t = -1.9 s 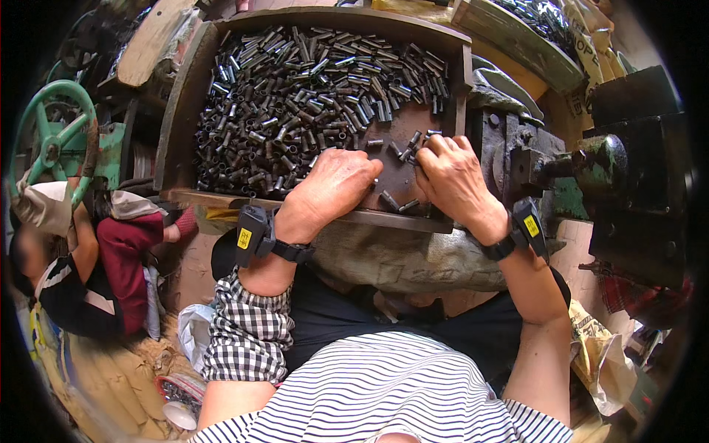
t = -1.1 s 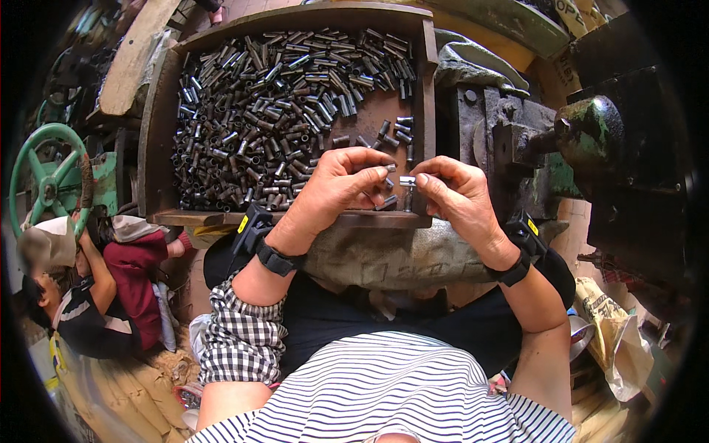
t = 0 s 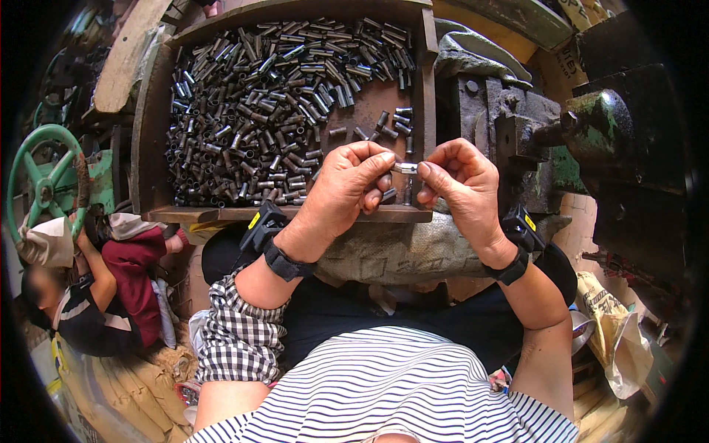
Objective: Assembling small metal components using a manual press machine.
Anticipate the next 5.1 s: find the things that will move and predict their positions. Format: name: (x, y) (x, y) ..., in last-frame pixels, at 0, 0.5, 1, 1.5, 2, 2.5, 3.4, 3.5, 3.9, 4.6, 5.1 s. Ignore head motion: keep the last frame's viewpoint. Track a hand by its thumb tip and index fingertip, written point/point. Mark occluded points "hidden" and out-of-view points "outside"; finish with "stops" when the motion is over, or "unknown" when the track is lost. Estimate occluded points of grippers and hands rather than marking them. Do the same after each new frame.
shiny slotted metal sleeve: (408, 168) (411, 165) (409, 165) (419, 212) hidden hidden hidden hidden hidden hidden hidden
short dark metal tube: (393, 166) (398, 162) (396, 163) (353, 156) (315, 151) (333, 149) (369, 146) (369, 144) (363, 146) (366, 151) (368, 174)
shiny slotted metal sleeve: hidden hidden hidden hidden hidden (385, 175) (406, 158) (406, 159) (403, 159) (407, 161) (403, 178)
left hand: (391, 154)/(394, 160) (390, 153)/(395, 160) (386, 152)/(392, 161) (421, 224)/(421, 198) (320, 161)/(325, 149) (342, 137)/(343, 129) (383, 156)/(389, 151) (382, 154)/(388, 147) (385, 153)/(388, 153) (385, 152)/(390, 158) (395, 181)/(392, 180)
right hand: (426, 166)/(429, 165) (433, 158)/(438, 159) (429, 161)/(435, 161) (430, 202)/(427, 179) (398, 168)/(394, 159) (396, 185)/(405, 172) (424, 156)/(420, 154) (425, 156)/(419, 154) (425, 153)/(422, 152) (428, 154)/(431, 151) (417, 170)/(424, 164)

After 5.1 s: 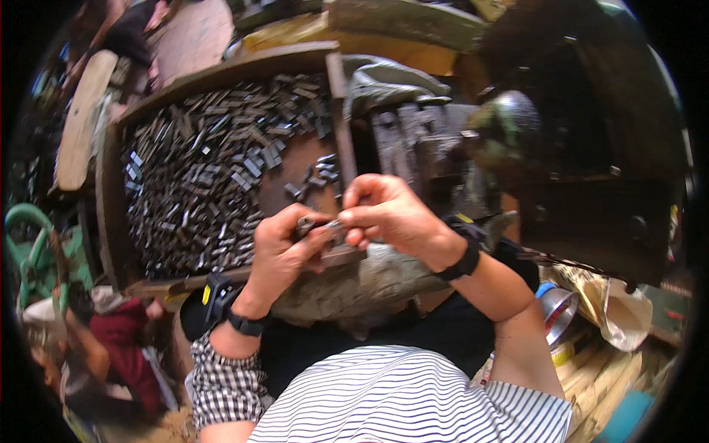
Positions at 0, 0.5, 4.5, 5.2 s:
short dark metal tube: (304, 227) (295, 210) hidden hidden
left hand: (328, 229)/(326, 227) (316, 215)/(319, 213) (271, 203)/(261, 191) (267, 216)/(269, 211)
right hand: (345, 215)/(352, 207) (341, 217)/(344, 210) (604, 301)/(616, 286) (291, 161)/(278, 150)

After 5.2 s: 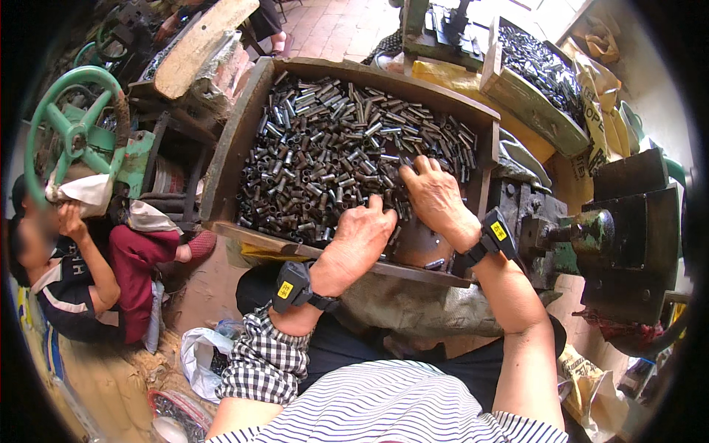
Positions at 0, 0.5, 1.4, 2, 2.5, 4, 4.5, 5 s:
shiny slotted metal sleeve: hidden hidden hidden (459, 250) (458, 251) (444, 323) hidden hidden
short dark metal tube: hidden hidden hidden hidden hidden (439, 307) (383, 223) (399, 225)
left hand: (378, 225)/(382, 221) (399, 235)/(393, 224) (447, 251)/(440, 246) (437, 234)/(448, 233) (448, 242)/(453, 237) (447, 330)/(459, 303) (393, 233)/(397, 217) (410, 229)/(417, 225)
right hand: (418, 189)/(411, 175) (440, 225)/(444, 218) (454, 269)/(460, 260) (465, 256)/(460, 245) (469, 255)/(460, 253) (456, 315)/(455, 306) (451, 241)/(451, 237) (447, 247)/(450, 243)

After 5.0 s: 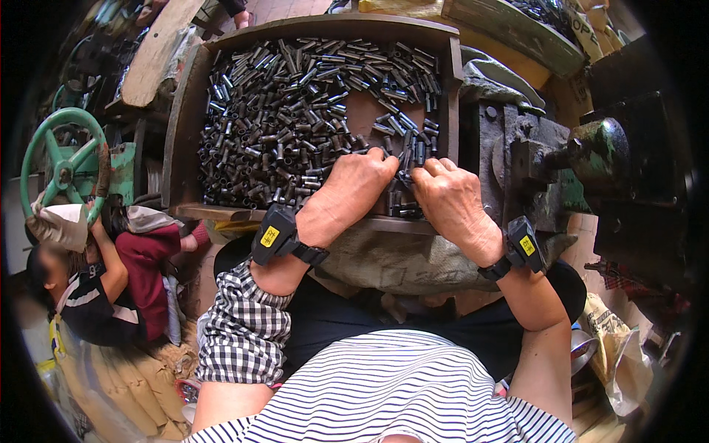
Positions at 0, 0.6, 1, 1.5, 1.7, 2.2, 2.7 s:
short dark metal tube: (352, 168) (374, 167) (379, 169) (380, 167) (379, 170) (382, 180) (398, 188)
left hand: (376, 171)/(383, 165) (380, 177)/(383, 175) (381, 178)/(387, 173) (389, 176)/(395, 172) (392, 175)/(397, 172) (400, 183)/(405, 180) (412, 192)/(415, 186)
right hand: (422, 186)/(424, 181) (412, 180)/(413, 179) (421, 187)/(419, 165) (430, 177)/(424, 180) (431, 176)/(425, 180) (440, 175)/(436, 182) (439, 180)/(433, 185)

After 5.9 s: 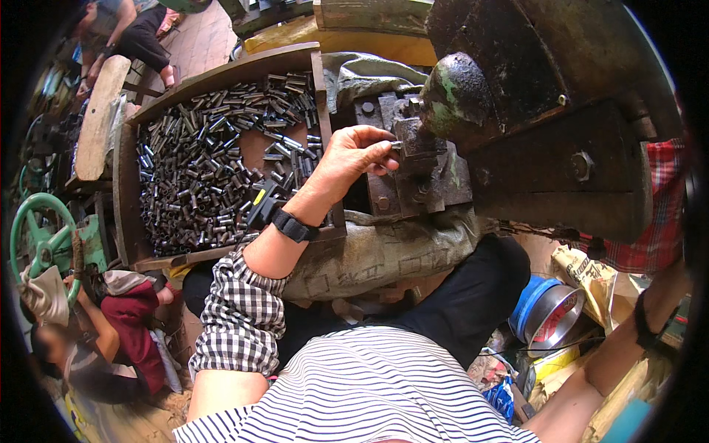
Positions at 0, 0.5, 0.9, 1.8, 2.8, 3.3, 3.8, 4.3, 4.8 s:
small steel tube: hidden hidden hidden hidden (298, 198) (301, 211) (311, 231) (235, 199) hidden
left hand: (390, 144)/(394, 140) (380, 152)/(375, 142) (282, 182)/(278, 169) (273, 188)/(273, 182) (276, 200)/(286, 196) (283, 211)/(291, 207) (306, 241)/(307, 236) (242, 206)/(247, 190) (262, 203)/(265, 194)
right hand: (681, 215)/(682, 187) (642, 233)/(654, 221) unknown

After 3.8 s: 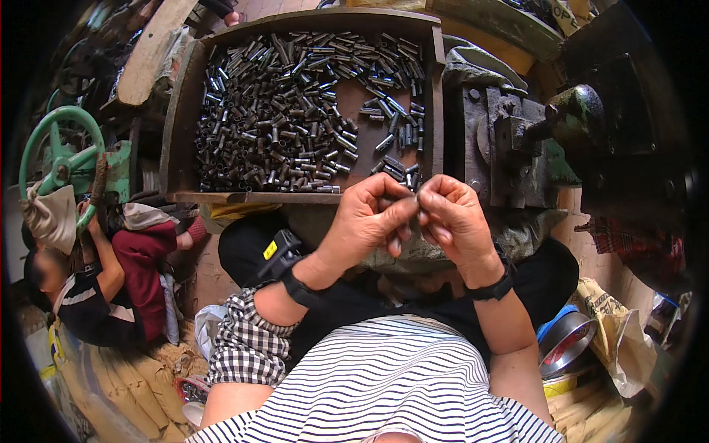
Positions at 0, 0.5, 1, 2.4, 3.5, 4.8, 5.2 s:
green press handwheel with red plaid cloth: hidden hidden hidden (684, 227) (672, 175) hidden hidden
small steel tube: (417, 195) (330, 142) hidden hidden hidden hidden hidden
shiny slotted metal sleeve: hidden hidden hidden (398, 239) (464, 149) (485, 140) (488, 138)
left hand: (410, 203)/(407, 199) (337, 150)/(344, 137) (344, 158)/(351, 149) (384, 247)/(390, 233) (454, 149)/(448, 145) (483, 139)/(479, 136) (490, 138)/(485, 136)
right hand: (429, 193)/(426, 196) (401, 142)/(397, 136) (394, 152)/(391, 145) (417, 230)/(415, 231) (641, 277)/(645, 267) unknown

